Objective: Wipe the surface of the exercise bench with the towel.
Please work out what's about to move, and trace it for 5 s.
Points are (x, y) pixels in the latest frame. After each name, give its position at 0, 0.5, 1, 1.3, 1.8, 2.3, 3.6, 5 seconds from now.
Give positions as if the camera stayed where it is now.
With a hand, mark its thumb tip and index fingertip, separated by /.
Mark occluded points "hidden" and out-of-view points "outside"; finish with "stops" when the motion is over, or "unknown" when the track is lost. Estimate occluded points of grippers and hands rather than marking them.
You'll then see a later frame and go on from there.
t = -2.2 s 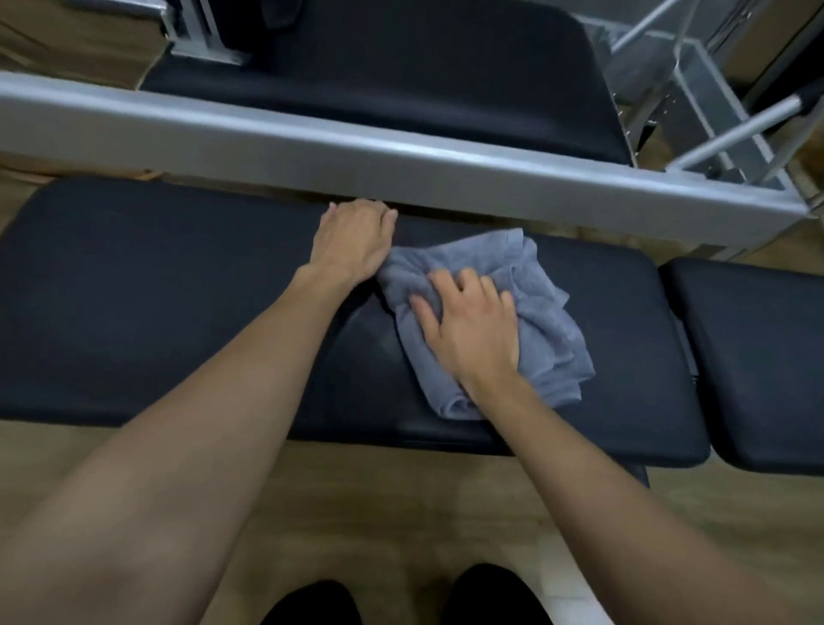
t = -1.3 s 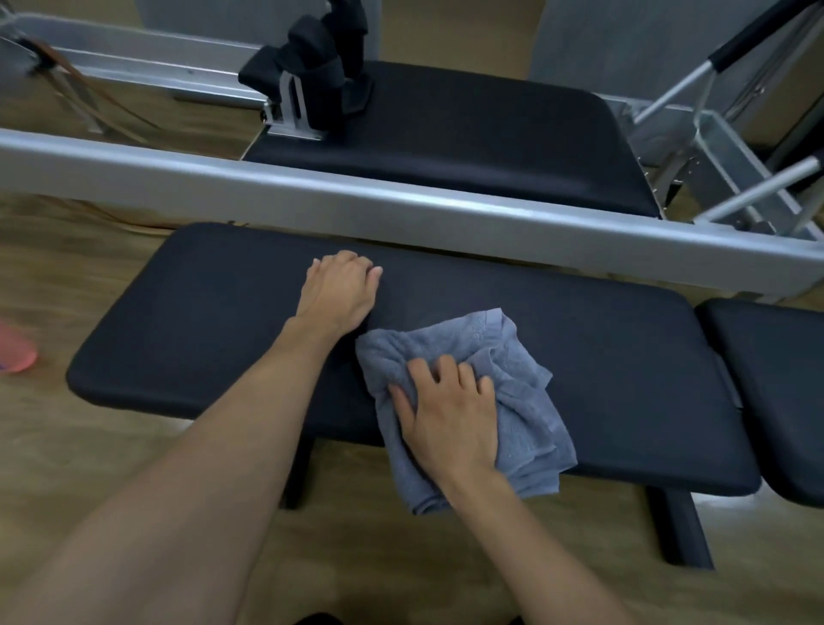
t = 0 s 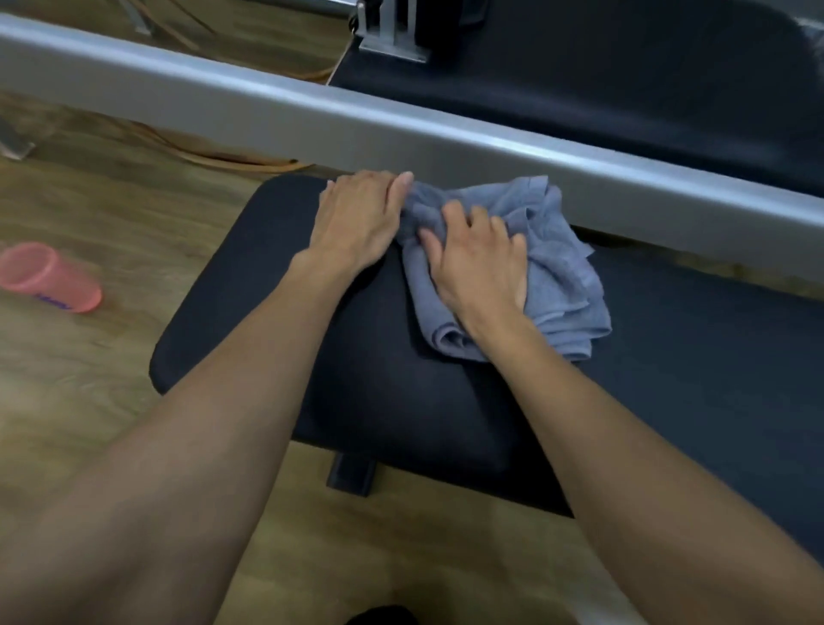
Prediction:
gray folded towel: (502, 268) (475, 283) (391, 306) (377, 198) (279, 319) (349, 285) (392, 273) outside
left hand: (399, 173)/(391, 196) (331, 181)/(336, 192) (313, 127)/(324, 185) (266, 125)/(274, 137) (185, 240)/(181, 229) (308, 155)/(305, 140) (380, 206)/(363, 174) outside
right hand: (430, 232)/(454, 219) (401, 250)/(428, 246) (312, 272)/(341, 268) (301, 154)/(329, 149) (168, 304)/(191, 297) (334, 216)/(335, 205) (395, 209)/(398, 186) outside

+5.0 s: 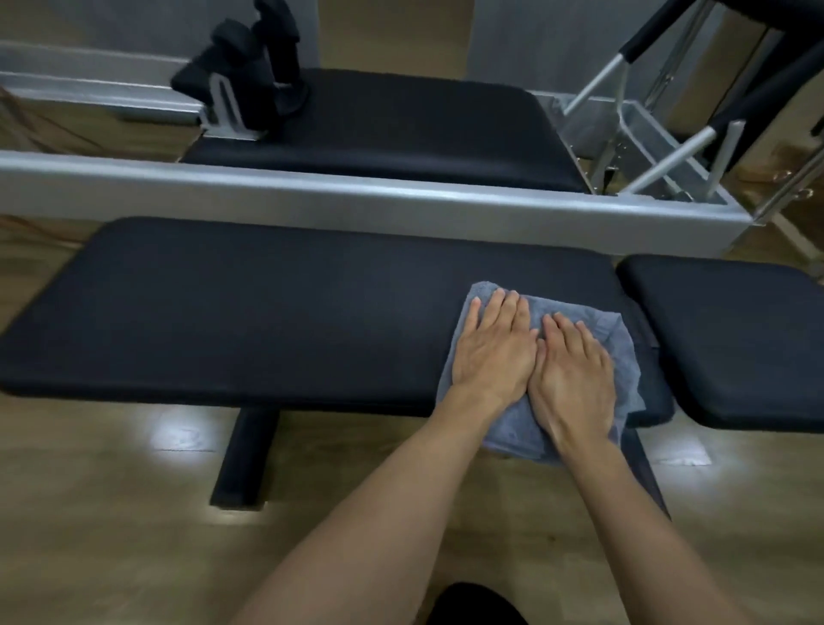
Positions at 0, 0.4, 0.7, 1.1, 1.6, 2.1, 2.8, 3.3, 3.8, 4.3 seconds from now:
gray folded towel: (541, 370) (270, 360) (148, 350) (127, 312) (195, 258) (437, 285) (596, 357) (364, 356) (141, 323) (227, 265)
left hand: (531, 327)/(518, 292) (233, 318)/(235, 283) (92, 315)/(89, 281) (68, 265)/(68, 246) (169, 212)/(163, 201) (429, 237)/(415, 219) (592, 310)/(571, 278) (335, 315)/(331, 282) (89, 275)/(90, 259) (201, 218)/(188, 203)
right hand: (544, 341)/(555, 322) (247, 327)/(274, 296) (95, 320)/(131, 287) (72, 262)/(104, 244) (179, 210)/(196, 203) (442, 241)/(445, 230) (607, 319)/(611, 300) (347, 327)/(370, 299) (94, 281)/(132, 256) (212, 218)/(226, 206)

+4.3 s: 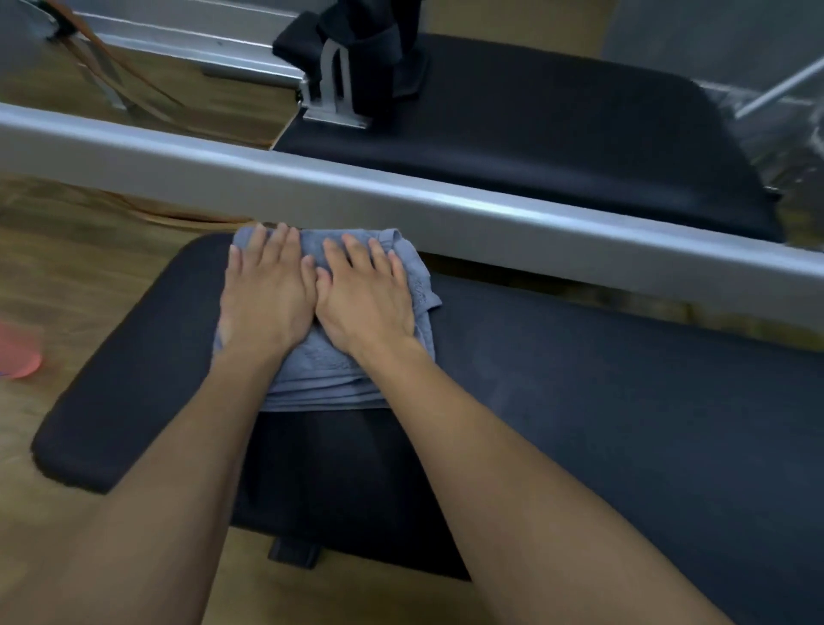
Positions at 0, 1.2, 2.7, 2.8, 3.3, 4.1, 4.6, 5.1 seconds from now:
gray folded towel: (327, 318) outside outside outside outside outside outside outside
left hand: (302, 256)/(285, 228) outside outside outside outside outside outside outside
right hand: (319, 262)/(332, 238) outside outside outside outside outside outside outside

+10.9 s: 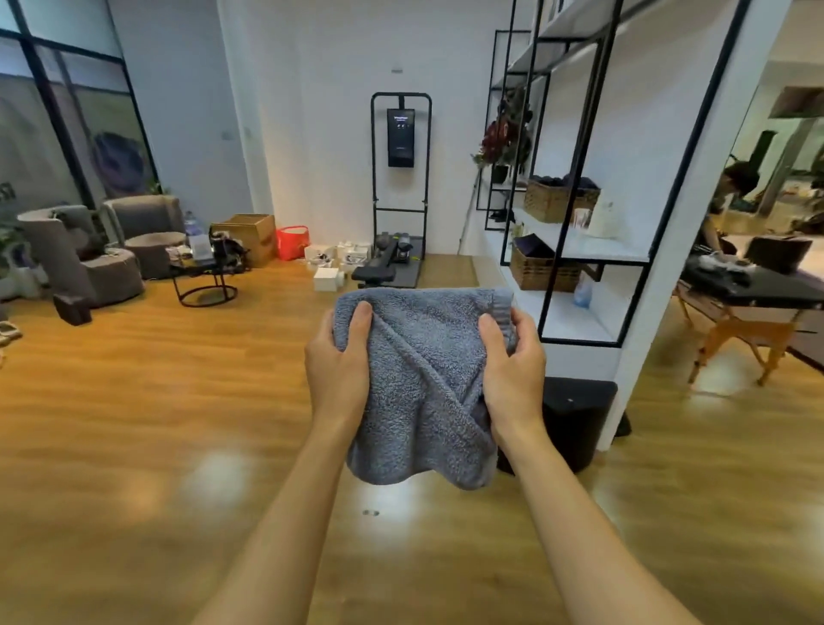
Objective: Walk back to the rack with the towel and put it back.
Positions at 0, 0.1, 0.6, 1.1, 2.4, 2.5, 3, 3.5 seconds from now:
gray folded towel: (422, 384) (413, 332) (394, 242) (405, 214) (529, 287) (541, 298) (572, 318) (562, 298)
left hand: (362, 302)/(369, 309) (366, 263)/(370, 269) (370, 205)/(373, 213) (394, 190)/(395, 198) (538, 275)/(544, 274) (551, 285)/(556, 284) (575, 306)/(582, 304) (565, 290)/(564, 294)
right hand: (483, 313)/(488, 304) (463, 276)/(466, 268) (418, 212)/(422, 211) (423, 197)/(426, 194) (546, 285)/(548, 285) (559, 296)/(562, 296) (584, 318)/(598, 317) (573, 300)/(576, 304)

